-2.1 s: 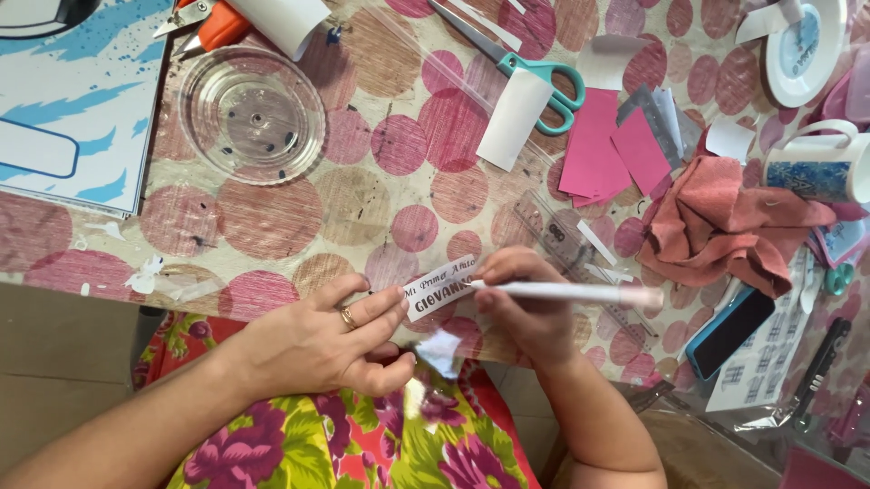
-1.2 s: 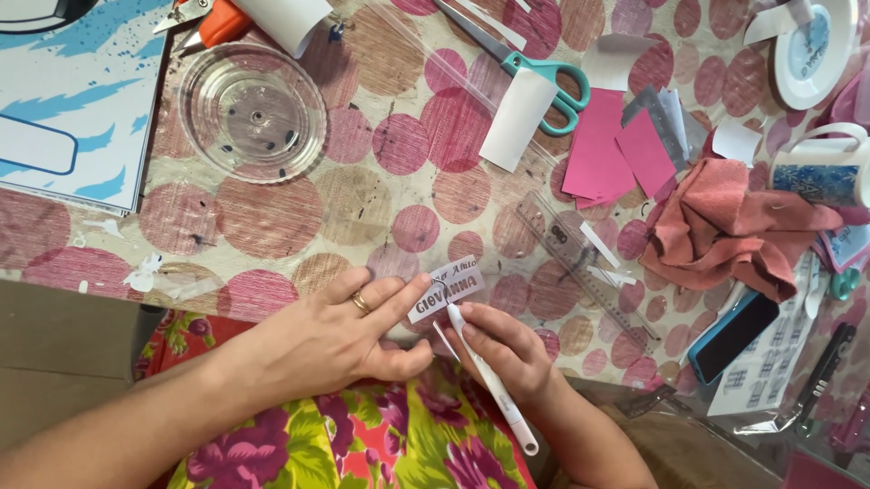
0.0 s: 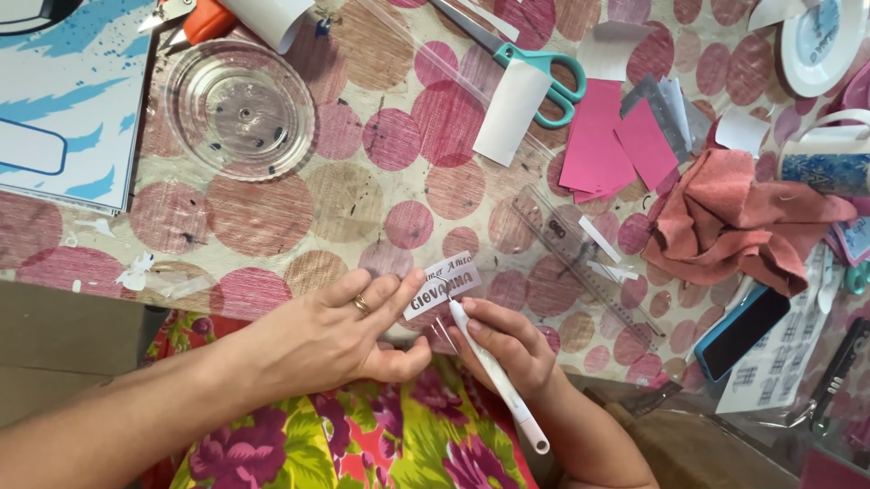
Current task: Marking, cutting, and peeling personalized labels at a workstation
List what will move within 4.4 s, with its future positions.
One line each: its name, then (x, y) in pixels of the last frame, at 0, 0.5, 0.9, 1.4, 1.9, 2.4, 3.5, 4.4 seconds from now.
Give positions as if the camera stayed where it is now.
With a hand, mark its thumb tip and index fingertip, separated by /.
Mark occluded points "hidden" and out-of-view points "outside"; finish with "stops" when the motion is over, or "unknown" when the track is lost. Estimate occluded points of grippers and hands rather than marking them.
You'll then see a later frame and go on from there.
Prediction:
white weeding hook tool: (498, 376) (608, 397) (538, 261) (538, 261) (564, 259) (540, 338) (512, 350) (515, 350)
clear transfer tape piece: (443, 340) (444, 362) (444, 359) (445, 357) (442, 382) (449, 378) (446, 365) (447, 367)
left hand: (370, 332)/(415, 347) (378, 338)/(413, 358) (366, 343)/(405, 364) (365, 352)/(404, 365) (368, 350)/(406, 369) (373, 349)/(402, 371) (364, 348)/(404, 368) (360, 345)/(402, 366)
right hand: (450, 333)/(470, 325) (534, 320)/(579, 325) (491, 322)/(526, 291) (471, 354)/(476, 346) (560, 290)/(566, 275) (492, 303)/(496, 301) (468, 304)/(485, 313) (469, 304)/(486, 311)

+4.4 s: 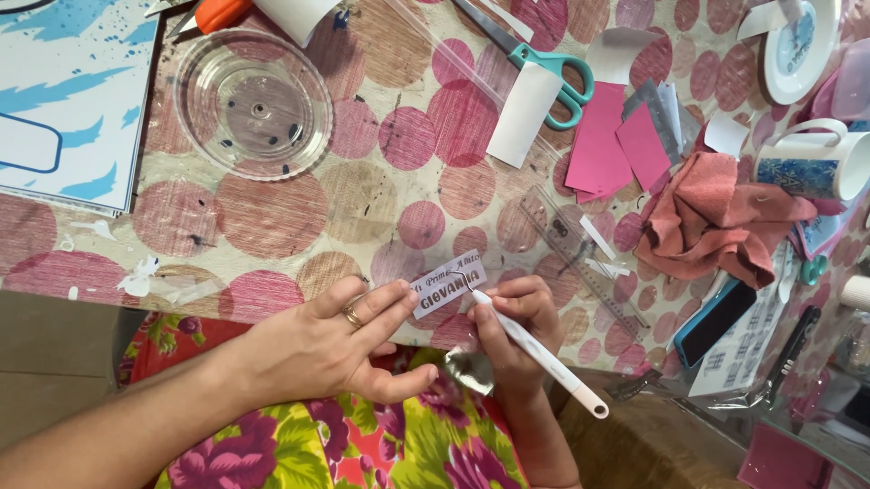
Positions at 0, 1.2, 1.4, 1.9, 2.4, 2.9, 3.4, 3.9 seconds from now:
white weeding hook tool: (538, 352) (538, 353) (538, 353) (555, 350) (576, 261) (552, 238) stops
clear transfer tape piece: (466, 368) (464, 369) (460, 375) (472, 365) (464, 370) (466, 376) (523, 342) (454, 307)
left hand: (377, 348)/(422, 369) (385, 349)/(424, 368) (384, 348)/(423, 368) (384, 347)/(425, 367) (382, 348)/(422, 367) (381, 353)/(425, 368) (369, 342)/(414, 325) (366, 338)/(412, 318)
right hand: (482, 305)/(500, 312) (481, 306)/(498, 313) (481, 305)/(497, 312) (504, 306)/(517, 313) (535, 294)/(557, 274) (472, 366)/(488, 359) (544, 334)/(546, 324) (459, 307)/(481, 297)

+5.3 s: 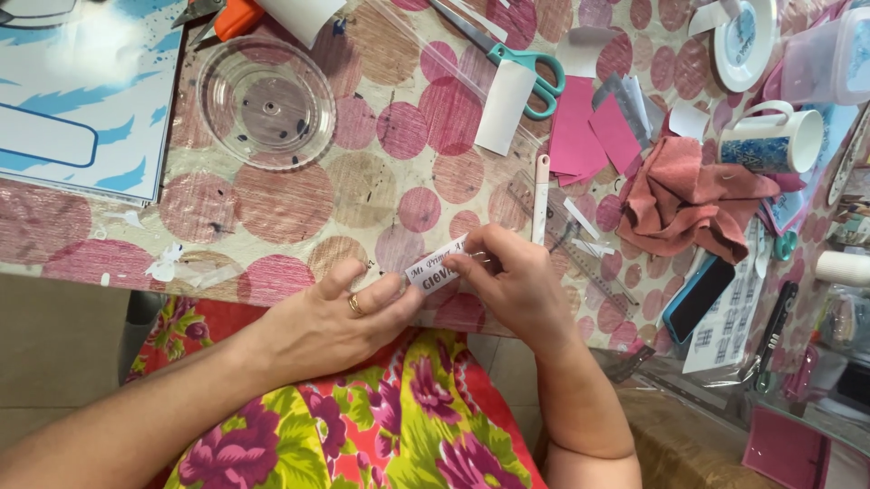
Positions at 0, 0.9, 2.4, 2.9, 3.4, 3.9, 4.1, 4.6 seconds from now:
left hand: (375, 323)/(411, 305) (418, 333)/(431, 294) (450, 292)/(443, 285) (442, 297)/(444, 293) (432, 298)/(437, 295) stops
right hand: (448, 261)/(471, 259) (455, 279)/(470, 222) (452, 302)/(479, 292) (452, 300)/(479, 299) (451, 290)/(477, 295) (454, 281)/(488, 286) (466, 276)/(501, 283) (444, 287)/(473, 296)

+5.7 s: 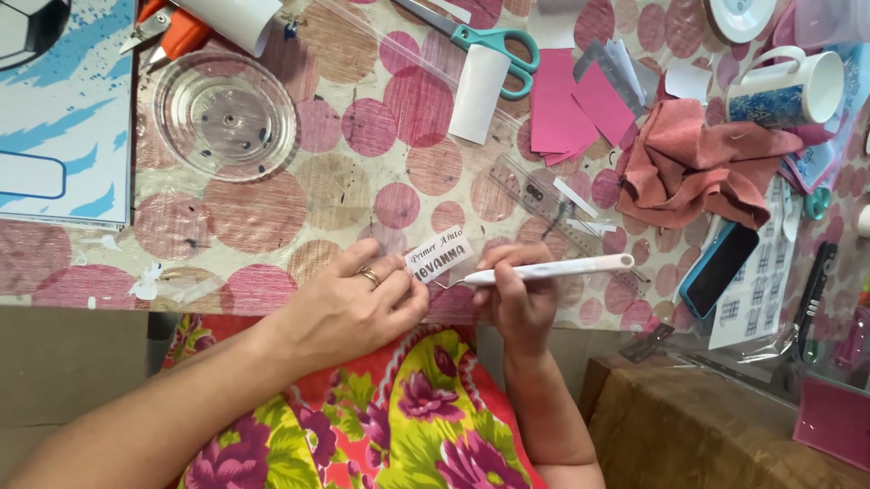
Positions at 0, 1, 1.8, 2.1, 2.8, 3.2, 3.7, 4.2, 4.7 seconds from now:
white weeding hook tool: (546, 269) (543, 257) (542, 254) (544, 254) (546, 255) (577, 267) (545, 243) stops
clear plastic ruler: (565, 220) (565, 220) (565, 220) (565, 220) (565, 220) (565, 220) (565, 220) (565, 220) (581, 238)
left hand: (412, 298)/(417, 289) (413, 297)/(420, 288) (413, 298)/(420, 288) (414, 299)/(420, 288) (416, 298)/(420, 287) (417, 290)/(435, 286) (413, 295)/(440, 280) (404, 322)/(406, 301) (399, 332)/(408, 310)
right hand: (505, 265)/(506, 272) (498, 243)/(502, 278) (493, 243)/(500, 278) (503, 242)/(506, 277) (498, 246)/(504, 282) (548, 260)/(543, 279) (505, 294)/(513, 292) (417, 310)/(436, 238) (558, 244)/(573, 215)

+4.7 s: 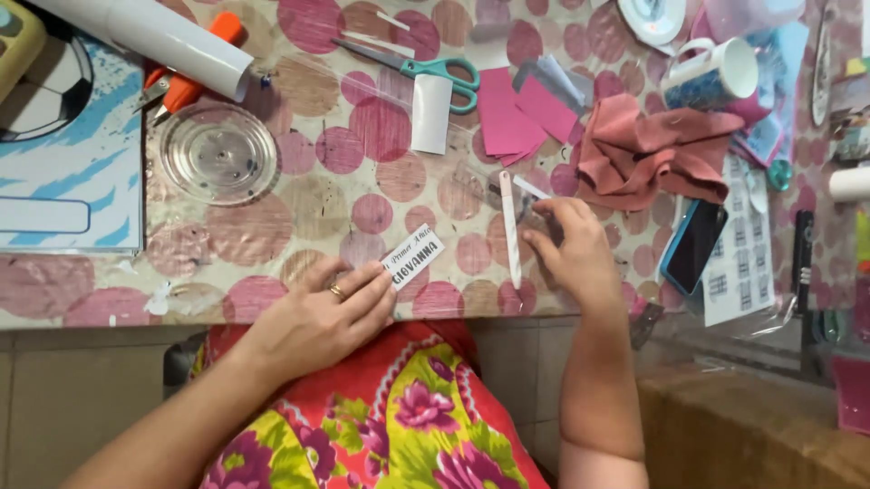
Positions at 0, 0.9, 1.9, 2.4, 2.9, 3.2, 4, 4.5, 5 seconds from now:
clear plastic ruler: (546, 223) (454, 244) (440, 268) (446, 239) (434, 262) (432, 259) (427, 258) (400, 277) (433, 255)
left hand: (382, 316)/(388, 297) (381, 327)/(398, 310) (360, 315)/(395, 296) stops
right hand: (526, 231)/(534, 202) (489, 279)/(480, 243) (429, 276)/(425, 266) (454, 253)/(456, 251) (424, 257)/(434, 216) (421, 266)/(418, 228) (407, 283)/(404, 253) (402, 288)/(396, 250) (412, 282)/(410, 247)

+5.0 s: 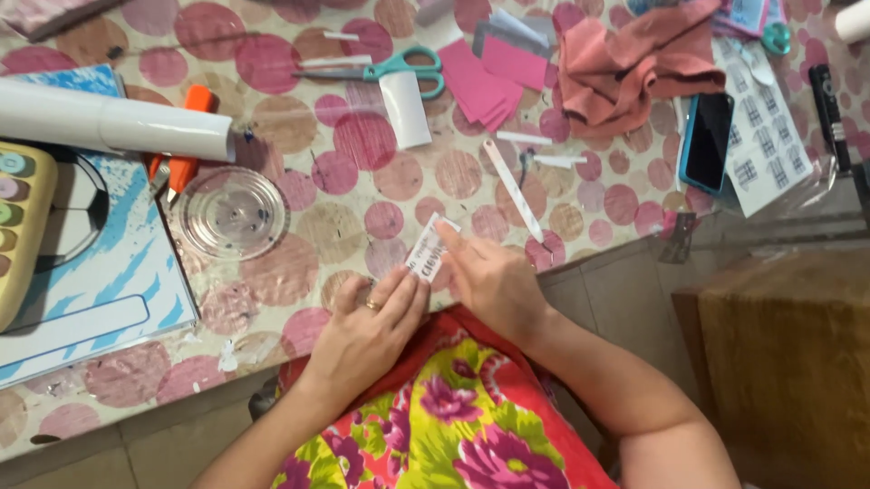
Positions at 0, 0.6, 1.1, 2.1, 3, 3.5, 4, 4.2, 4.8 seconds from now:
Giovanna name label: (431, 250) (431, 250) (431, 250) (431, 250) (431, 250) (431, 250) (431, 250) (431, 250) (461, 238)
clear plastic ruler: (453, 240) (464, 234) (460, 251) (464, 228) (434, 271) (493, 202) (549, 137) (608, 194) (608, 194)
left hand: (405, 315)/(422, 290) (397, 317)/(424, 291) (402, 320)/(424, 294) (405, 320)/(423, 292) (404, 321)/(424, 290) (407, 318)/(423, 290) (426, 322)/(427, 298) (428, 323)/(427, 299) (454, 305)/(411, 223)
right hand: (442, 271)/(429, 240) (453, 260)/(439, 238) (463, 254)/(451, 223) (456, 239)/(454, 201) (445, 265)/(428, 241) (459, 246)/(440, 230) (520, 152)/(514, 121) (439, 239)/(436, 193) (492, 220)/(486, 205)

